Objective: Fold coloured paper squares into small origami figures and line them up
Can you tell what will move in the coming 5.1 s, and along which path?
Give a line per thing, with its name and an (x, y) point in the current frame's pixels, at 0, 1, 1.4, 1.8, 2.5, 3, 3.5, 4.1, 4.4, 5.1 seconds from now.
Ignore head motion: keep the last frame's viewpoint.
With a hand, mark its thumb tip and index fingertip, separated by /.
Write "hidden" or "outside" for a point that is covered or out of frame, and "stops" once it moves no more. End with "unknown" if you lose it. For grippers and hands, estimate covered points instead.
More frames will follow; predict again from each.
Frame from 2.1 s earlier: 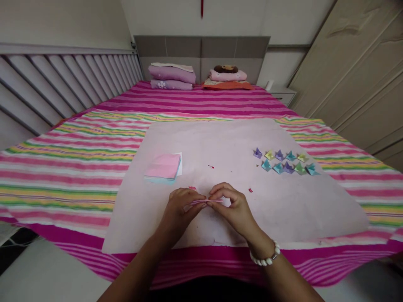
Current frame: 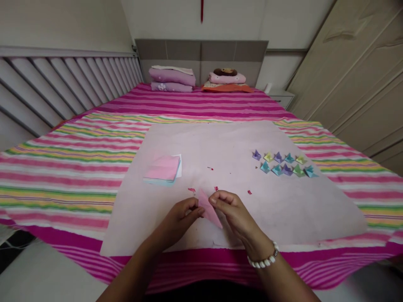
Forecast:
pink folded origami paper: (208, 207) (202, 190) (201, 195) (203, 195) (203, 196) (206, 202) (203, 191) (204, 201) (204, 195) (204, 198)
left hand: (204, 207)/(202, 217) (202, 195)/(199, 189) (201, 200)/(203, 195) (198, 199)/(202, 191) (198, 199)/(199, 189) (201, 204)/(206, 194) (202, 197)/(202, 202) (203, 191)/(203, 199) (203, 196)/(198, 184) (204, 199)/(203, 197)
right hand: (209, 199)/(210, 205) (206, 198)/(205, 203) (204, 198)/(203, 200) (204, 196)/(201, 194) (209, 198)/(202, 190) (211, 197)/(206, 194) (213, 193)/(209, 198) (199, 207)/(206, 215) (202, 204)/(208, 213) (209, 199)/(208, 188)

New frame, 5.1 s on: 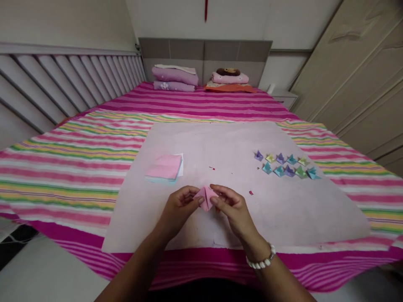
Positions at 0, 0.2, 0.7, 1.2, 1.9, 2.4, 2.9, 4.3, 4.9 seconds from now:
right hand: (211, 198)/(210, 187) (209, 200)/(210, 195) (213, 201)/(211, 199) (208, 200)/(211, 181) (209, 199)/(209, 194) (209, 197)/(204, 193) (206, 198)/(209, 201) stops

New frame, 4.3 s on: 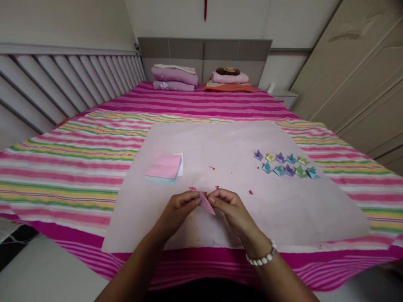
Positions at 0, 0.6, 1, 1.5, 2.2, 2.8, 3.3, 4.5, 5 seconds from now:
pink folded origami paper: (207, 202) (205, 204) (206, 205) (207, 197) (204, 200) (206, 199) (205, 193) stops
left hand: (202, 199)/(209, 197) (202, 200)/(207, 195) (202, 200)/(202, 192) (205, 197)/(206, 191) (204, 202)/(211, 199) (210, 209)/(209, 195) (206, 196)/(206, 201) (205, 196)/(199, 185) (203, 196)/(199, 195)
right hand: (208, 197)/(208, 201) (207, 200)/(207, 202) (208, 202)/(206, 198) (211, 198)/(204, 191) (209, 198)/(202, 197) (212, 195)/(208, 194) (204, 201)/(205, 203) (204, 198)/(207, 208) (209, 200)/(209, 190)

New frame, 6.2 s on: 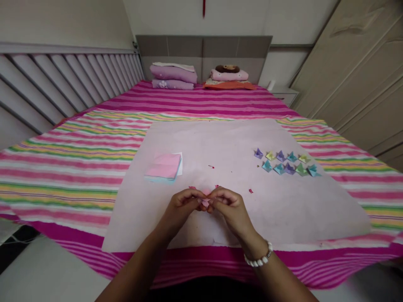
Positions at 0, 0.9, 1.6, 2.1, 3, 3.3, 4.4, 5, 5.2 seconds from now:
left hand: (204, 198)/(206, 200) (208, 198)/(207, 200) (205, 200)/(209, 197) (205, 201)/(208, 195) (203, 199)/(203, 200) (203, 200)/(202, 189) (203, 200)/(205, 202) (204, 201)/(204, 206) (204, 200)/(202, 206)
right hand: (208, 200)/(210, 198) (205, 199)/(211, 184) (209, 198)/(215, 188) (206, 200)/(216, 197) (207, 198)/(201, 198) (210, 197)/(205, 200) (207, 199)/(206, 201) (206, 201)/(206, 205) (206, 199)/(206, 204)

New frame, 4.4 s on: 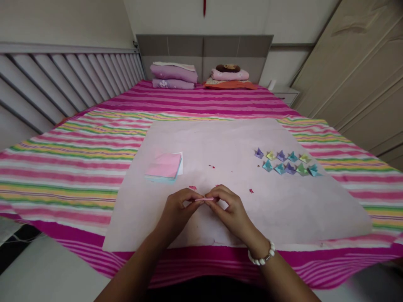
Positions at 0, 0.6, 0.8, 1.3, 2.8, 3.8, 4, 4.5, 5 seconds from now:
pink folded origami paper: (205, 200) (205, 200) (205, 200) (205, 203) (207, 189) (208, 186) stops
left hand: (204, 200)/(205, 201) (205, 200)/(205, 206) (205, 200)/(203, 206) (205, 197)/(198, 206) (206, 187)/(208, 188) stops
right hand: (208, 199)/(206, 201) (206, 201)/(206, 205) (206, 199)/(206, 204) (206, 199)/(211, 203) (209, 188)/(208, 189) (215, 187)/(212, 187) stops

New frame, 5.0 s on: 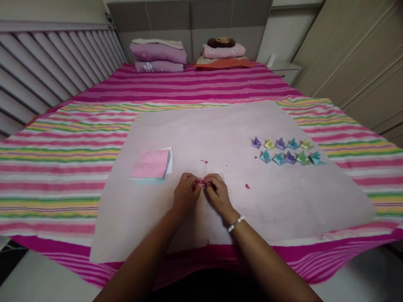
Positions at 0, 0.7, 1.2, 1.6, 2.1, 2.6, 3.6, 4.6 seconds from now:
pink folded origami paper: (201, 182) (199, 182) (200, 181) (201, 183) (200, 183) (201, 183) (201, 183) (238, 160)
left hand: (195, 185)/(201, 182) (197, 184)/(199, 180) (197, 183)/(201, 183) (198, 183)/(201, 184) (197, 184)/(201, 181) (197, 184)/(202, 180) (198, 184)/(204, 181) (185, 187)/(188, 182)
right hand: (208, 185)/(203, 184) (203, 185)/(201, 185) (203, 184)/(199, 184) (203, 185)/(200, 185) (204, 186)/(199, 182) (208, 188)/(199, 185) (210, 191)/(202, 190) (247, 168)/(242, 168)

